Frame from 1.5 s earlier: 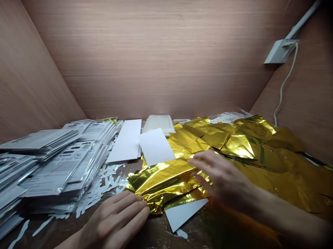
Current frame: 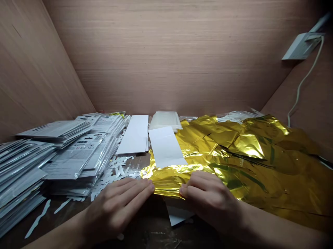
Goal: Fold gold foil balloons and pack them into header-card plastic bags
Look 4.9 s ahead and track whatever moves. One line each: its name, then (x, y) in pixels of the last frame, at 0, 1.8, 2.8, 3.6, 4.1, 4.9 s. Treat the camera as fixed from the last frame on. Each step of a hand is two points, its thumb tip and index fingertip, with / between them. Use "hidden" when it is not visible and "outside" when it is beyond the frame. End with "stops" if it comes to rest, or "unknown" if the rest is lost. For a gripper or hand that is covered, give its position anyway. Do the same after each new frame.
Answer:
gold foil balloon: (168, 182) (182, 184) (201, 178) (202, 180) (191, 175) (187, 185)
left hand: (138, 199)/(154, 191) (162, 187)/(165, 188) (199, 170)/(203, 155) (205, 184)/(207, 172) (192, 199)/(201, 193) (181, 210)/(192, 198)
right hand: (189, 189)/(191, 203) (208, 165)/(214, 162) (216, 153)/(213, 153) (206, 163)/(208, 148) (206, 166)/(201, 166) (200, 180)/(194, 184)

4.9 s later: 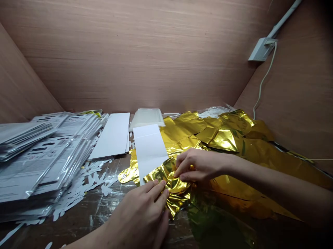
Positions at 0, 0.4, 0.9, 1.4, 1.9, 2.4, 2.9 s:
gold foil balloon: (170, 183) (174, 188) (180, 180) (182, 177) (181, 177) (160, 179) (157, 187)
white folding header card: (151, 160) (151, 160) (151, 160) (151, 160) (151, 160) (155, 152) (157, 153)
left hand: (164, 211)/(175, 196) (161, 195)/(181, 191) (177, 182)/(180, 187) (184, 200)/(180, 160) (186, 204)/(187, 173) (155, 192)/(166, 190) (145, 196)/(161, 182)
right hand: (181, 177)/(176, 182) (185, 192)/(177, 190) (182, 189)/(184, 189) (185, 184)/(190, 182) (190, 172)/(183, 179) (178, 176)/(177, 182) (164, 153)/(166, 138)

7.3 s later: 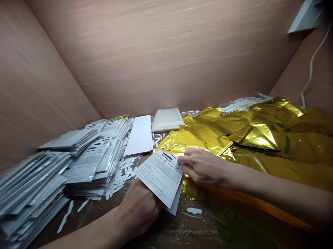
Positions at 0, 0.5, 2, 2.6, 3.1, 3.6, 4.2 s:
white folding header card: (160, 176) (164, 182) (169, 167) (175, 163) (174, 173) (178, 167) (195, 134)
left hand: (161, 192)/(175, 181) (139, 173)/(144, 177) (150, 145)/(157, 146) (155, 150)/(160, 151) (154, 150)/(159, 152) (159, 158)/(164, 159) (147, 155)/(157, 172)
right hand: (182, 167)/(183, 172) (180, 175)/(180, 173) (177, 169)/(176, 168) (186, 156)/(188, 164) (183, 165)/(189, 181) (188, 158)/(198, 178) (205, 136)/(206, 148)

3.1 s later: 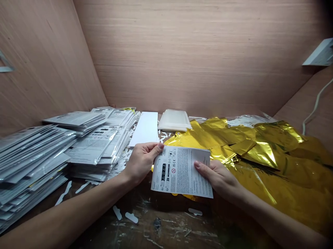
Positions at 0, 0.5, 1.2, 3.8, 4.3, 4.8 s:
white folding header card: (182, 171) (186, 166) (207, 138) (224, 129) (197, 142) (192, 155)
clear plastic bag: hidden hidden hidden hidden (167, 105) (156, 127)
left hand: (166, 145)/(169, 148) (170, 154)/(173, 156) (161, 148)/(168, 166) unknown
right hand: (194, 164)/(194, 182) (199, 159)/(202, 180) (216, 142)/(215, 153) (229, 135)/(227, 141) (207, 142)/(209, 159) (202, 151)/(204, 169)

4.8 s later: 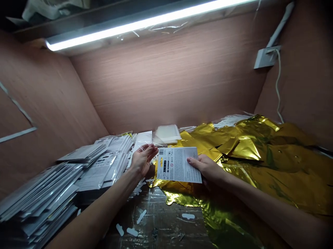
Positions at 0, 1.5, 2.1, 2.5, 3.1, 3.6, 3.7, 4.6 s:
white folding header card: (179, 165) (183, 153) (179, 156) (170, 157) (169, 156) (168, 156) stops
clear plastic bag: (147, 147) (159, 144) (165, 147) (166, 154) stops
left hand: (153, 146)/(149, 145) (160, 149)/(162, 150) (162, 151)/(163, 148) (167, 155)/(166, 152) (163, 153)/(164, 150) (169, 157)/(169, 153) stops
right hand: (185, 160)/(192, 175) (189, 158)/(192, 165) (181, 164)/(184, 170) (182, 160)/(189, 169) stops

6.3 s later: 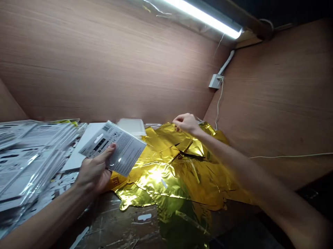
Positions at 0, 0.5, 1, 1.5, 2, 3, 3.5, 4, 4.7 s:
white folding header card: (114, 148) (121, 156) (121, 159) (119, 154) (123, 157) (128, 160) stops
clear plastic bag: (116, 149) (122, 158) (123, 160) (119, 156) (124, 159) (129, 162) stops
thin white straw: hidden hidden hidden (150, 134) (150, 162) (151, 163) (149, 153) (144, 151) hidden
left hand: (115, 149)/(115, 143) (119, 151)/(119, 146) (115, 152)/(120, 150) (110, 151)/(110, 149) (117, 152)/(118, 152) (123, 155)/(124, 155) (125, 157)/(127, 154) (125, 157)/(127, 153) (128, 156)/(127, 156)
right hand: (172, 124)/(172, 128) (169, 127)/(169, 124) (148, 129)/(149, 125) (155, 137)/(154, 135) (161, 162)/(157, 165) (162, 163)/(158, 167) (158, 161)/(153, 155) (159, 168)/(152, 164) (162, 167)/(154, 157)

